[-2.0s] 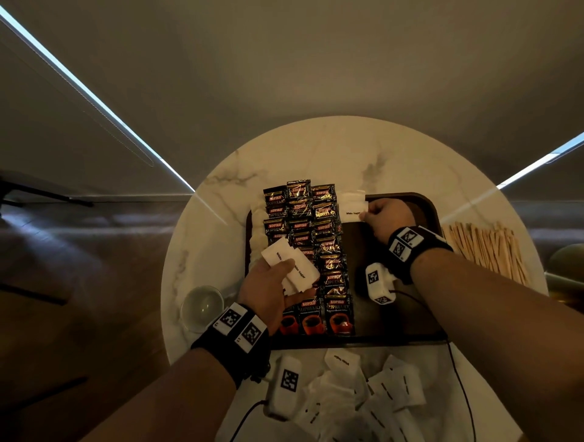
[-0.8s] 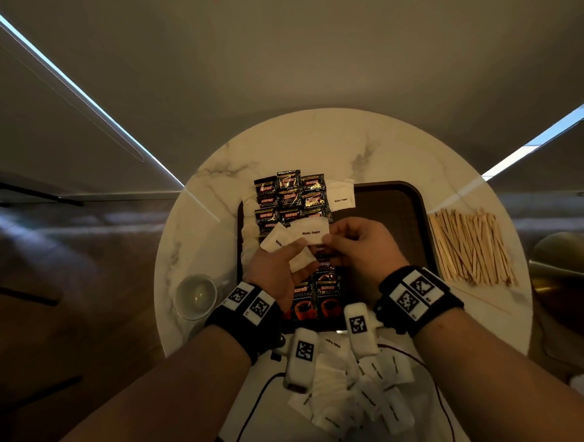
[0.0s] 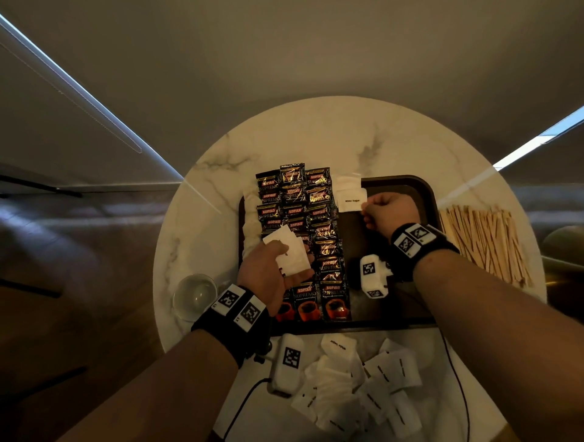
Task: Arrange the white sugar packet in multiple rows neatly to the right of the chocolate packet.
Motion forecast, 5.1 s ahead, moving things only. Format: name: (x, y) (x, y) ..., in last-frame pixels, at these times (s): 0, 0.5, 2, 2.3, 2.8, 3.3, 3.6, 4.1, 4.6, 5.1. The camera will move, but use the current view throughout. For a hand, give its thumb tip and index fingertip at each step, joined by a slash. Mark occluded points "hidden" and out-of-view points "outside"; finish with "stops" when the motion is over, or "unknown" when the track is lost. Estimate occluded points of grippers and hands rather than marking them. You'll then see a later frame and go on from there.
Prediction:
white sugar packet: (292, 256) (292, 258) (355, 211) (353, 212) (355, 216) (355, 216) hidden hidden hidden hidden
white sugar packet: hidden hidden (294, 265) (297, 262) (321, 247) (335, 245) (353, 222) stops
white sugar packet: (281, 241) (281, 245) (288, 258) (291, 258) (306, 272) (318, 284) (313, 278) (302, 288) (310, 271) (341, 256)
left hand: (287, 250)/(292, 238) (285, 252)/(293, 241) (287, 265)/(297, 250) (294, 258)/(297, 250) (319, 252)/(304, 252) (330, 259)/(327, 260) (326, 250)/(324, 249) (301, 288)/(302, 265) (300, 258)/(299, 256) (321, 272)/(315, 269)
right hand: (365, 205)/(364, 208) (358, 206)/(364, 209) (361, 212)/(365, 207) (361, 213)/(374, 211) (322, 267)/(326, 266) (347, 247)/(349, 240) (368, 219)/(369, 216) (367, 216)/(370, 212) (346, 235)/(350, 237) (354, 264)/(354, 259)

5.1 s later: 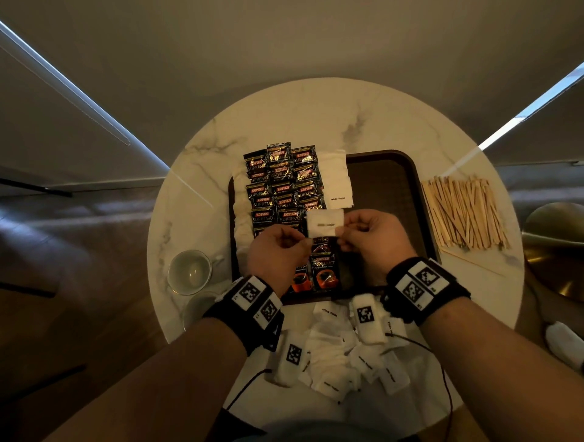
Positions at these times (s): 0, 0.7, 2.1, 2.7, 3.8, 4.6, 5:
white sugar packet: (325, 223) (340, 208) (338, 202) stops
bunch of white sugar packets: (328, 359) (328, 359) (328, 359) (323, 352) (327, 266) (300, 220) (286, 223)
white sugar packet: hidden hidden hidden hidden hidden (337, 222) (374, 191)
left hand: (307, 241)/(302, 238) (301, 297)/(310, 291) (322, 335)/(313, 300) (318, 365)/(309, 333) (326, 274)/(327, 239) (336, 230)/(328, 215) (298, 232)/(291, 213)
right hand: (338, 233)/(339, 228) (345, 209)/(356, 207) (357, 293)/(352, 276) (340, 376)/(330, 343) (341, 289)/(334, 265) (343, 223)/(346, 228) (374, 201)/(377, 188)

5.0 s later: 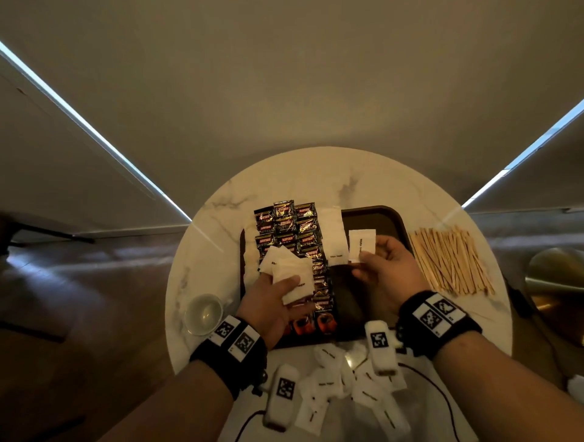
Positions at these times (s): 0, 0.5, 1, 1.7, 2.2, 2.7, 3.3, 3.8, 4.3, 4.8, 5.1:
bunch of white sugar packets: (288, 272) (270, 278) (271, 281) (275, 270) (281, 266) (275, 278) (279, 281) (291, 287) (276, 295) (273, 304) (276, 306)
white sugar packet: (362, 245) (341, 264) (339, 268) hidden hidden (340, 265) stops
white sugar packet: hidden hidden (283, 294) (310, 283) (341, 271) (344, 278) stops
white sugar packet: hidden hidden hidden hidden hidden (288, 294) (315, 295) (326, 298) (351, 293) stops
left hand: (299, 280)/(293, 263) (279, 282)/(272, 270) (274, 291)/(274, 271) (303, 282)/(288, 267) (304, 279)/(289, 265) (279, 285)/(280, 269) (304, 288)/(294, 278) (316, 299)/(304, 286) (282, 306)/(283, 294) (276, 317)/(275, 298) (278, 321)/(278, 301)
right hand: (363, 253)/(365, 242) (347, 265)/(347, 251) (344, 267)/(353, 258) (314, 283)/(317, 280) (349, 273)/(349, 270) (351, 277)/(354, 279) (309, 310)/(314, 303) (335, 302)/(332, 302) (359, 293)/(361, 295) (355, 291)/(363, 283) (360, 291)/(361, 283)

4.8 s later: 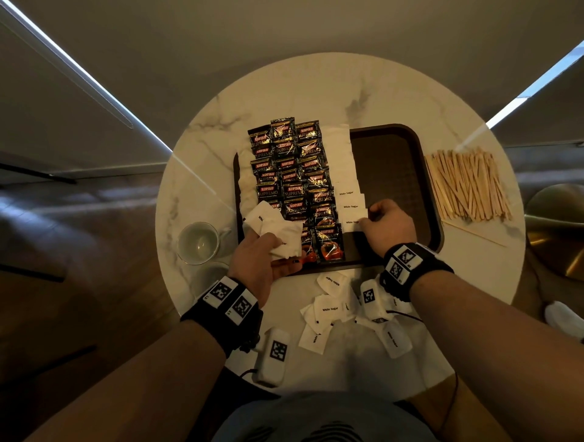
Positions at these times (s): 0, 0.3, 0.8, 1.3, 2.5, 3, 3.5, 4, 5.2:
bunch of white sugar packets: (275, 229) (277, 230) (284, 208) (289, 212) (281, 216) (289, 221) (278, 231) (286, 228) (297, 248)
white sugar packet: hidden hidden (322, 222) (370, 214) hidden (354, 228) stops
white sugar packet: hidden hidden hidden hidden (317, 222) (363, 204) (356, 241) (357, 242) (357, 234)
white sugar packet: hidden hidden hidden hidden hidden hidden hidden (309, 241) (357, 248)
left hand: (278, 242)/(276, 224) (280, 246)/(280, 226) (318, 228)/(305, 213) (300, 221)/(295, 211) (308, 227)/(299, 213) (301, 230)/(297, 217) (290, 239)/(279, 221) (302, 238)/(292, 222) (302, 256)/(299, 242)
right hand: (363, 217)/(371, 209) (368, 217)/(369, 209) (326, 232)/(333, 229) (382, 214)/(379, 213) (336, 220)/(337, 224) (374, 208)/(372, 204) (368, 240)/(371, 239) (363, 231)/(370, 225) (366, 248)/(372, 241)

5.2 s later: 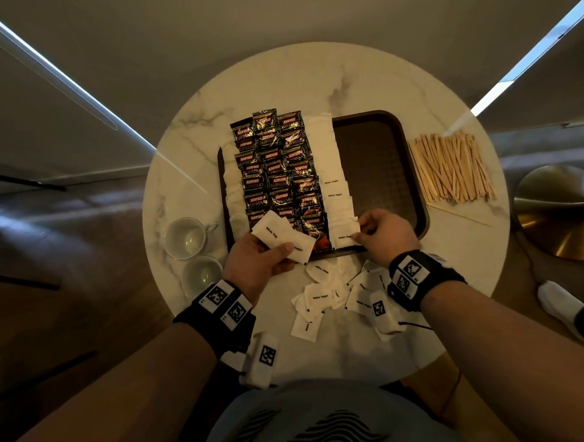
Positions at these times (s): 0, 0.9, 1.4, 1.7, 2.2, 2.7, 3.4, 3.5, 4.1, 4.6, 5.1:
bunch of white sugar packets: (283, 237) (287, 184) (275, 181) (271, 188) (278, 188) hidden hidden hidden hidden hidden hidden
white sugar packet: hidden (318, 187) (355, 119) (348, 120) (345, 120) (346, 115) stops
white sugar packet: hidden hidden hidden hidden hidden (307, 174) (352, 133) (350, 135) (347, 131) (348, 125) (348, 125)
white sugar packet: hidden hidden hidden hidden hidden (280, 173) (287, 188) (286, 190) (296, 184) (321, 163) (350, 137)
left hand: (288, 244)/(285, 231) (297, 188)/(299, 182) (266, 181)/(271, 174) (261, 189)/(268, 180) (271, 189)/(273, 183) (295, 173)/(289, 166) (287, 193)/(284, 185) (285, 194)/(283, 187) (288, 190)/(286, 185) (306, 194)/(301, 188) (298, 254)/(308, 250)
right hand: (353, 235)/(358, 227) (333, 196)/(332, 187) (364, 124)/(366, 122) (355, 120)/(360, 123) (352, 118)/(361, 126) (311, 177)/(315, 175) (358, 130)/(360, 128) (355, 131)/(358, 129) (351, 122)/(355, 127) (338, 168)/(337, 163) (361, 141)/(362, 142)

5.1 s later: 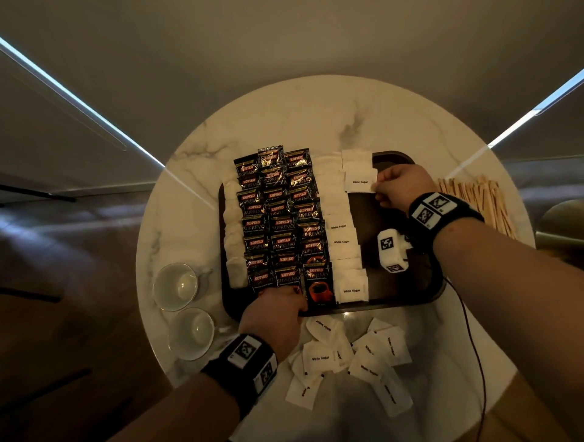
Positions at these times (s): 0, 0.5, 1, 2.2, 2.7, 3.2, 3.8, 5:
bunch of white sugar packets: (349, 358) (349, 358) (349, 358) (355, 369) (351, 369) (347, 370) (359, 355) (283, 301)
left hand: (298, 309)/(309, 302) (291, 308)/(307, 299) (292, 308)/(306, 300) (328, 388)/(335, 342) (334, 384)/(323, 368) (332, 389)/(315, 353) (323, 368)/(310, 354) (292, 314)/(288, 287)
right hand: (373, 184)/(374, 186) (371, 179)/(375, 182) (366, 178)/(377, 179) (385, 389)/(360, 347) (375, 375)/(378, 342) (367, 377)/(363, 361) (364, 367)/(360, 346) (285, 332)/(280, 292)

